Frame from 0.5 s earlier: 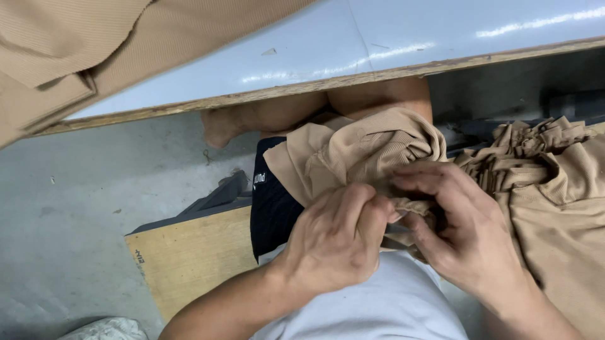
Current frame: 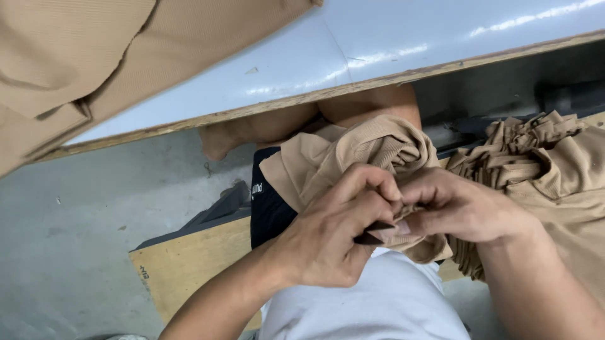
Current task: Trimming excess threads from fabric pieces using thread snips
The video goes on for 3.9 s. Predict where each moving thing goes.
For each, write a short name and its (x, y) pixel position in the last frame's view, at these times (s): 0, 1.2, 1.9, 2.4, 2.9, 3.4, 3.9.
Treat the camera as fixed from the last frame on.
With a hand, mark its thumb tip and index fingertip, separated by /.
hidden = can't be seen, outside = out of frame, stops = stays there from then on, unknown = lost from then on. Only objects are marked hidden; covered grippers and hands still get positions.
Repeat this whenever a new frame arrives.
dark thread snips: (372, 233) (314, 202) (405, 212) (410, 199) (410, 199) (407, 196) (393, 207)
left hand: (370, 232)/(385, 221) (365, 205)/(354, 204) (409, 231)/(396, 172) (418, 219)/(398, 169) (419, 217)/(397, 167) (417, 212)/(395, 166) (406, 217)/(389, 169)
right hand: (399, 231)/(397, 236) (454, 182)/(446, 171) (436, 178)/(428, 165) (434, 183)/(417, 169) (432, 187)/(419, 169) (427, 189)/(418, 170) (426, 187)/(416, 171)

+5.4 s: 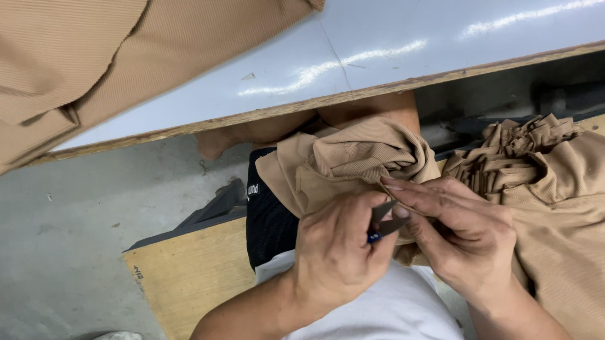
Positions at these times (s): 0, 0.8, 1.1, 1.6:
tan ribbed fabric piece: (350, 170) (361, 175) (372, 179) (362, 160)
dark thread snips: (383, 221) (363, 218) (339, 209) (383, 242)
left hand: (394, 217)/(384, 200) (381, 212)/(369, 199) (350, 198)/(370, 161) (365, 229)/(382, 210)
right hand: (402, 208)/(395, 191) (395, 207)/(393, 203) (396, 203)/(394, 199) (393, 218)/(387, 211)

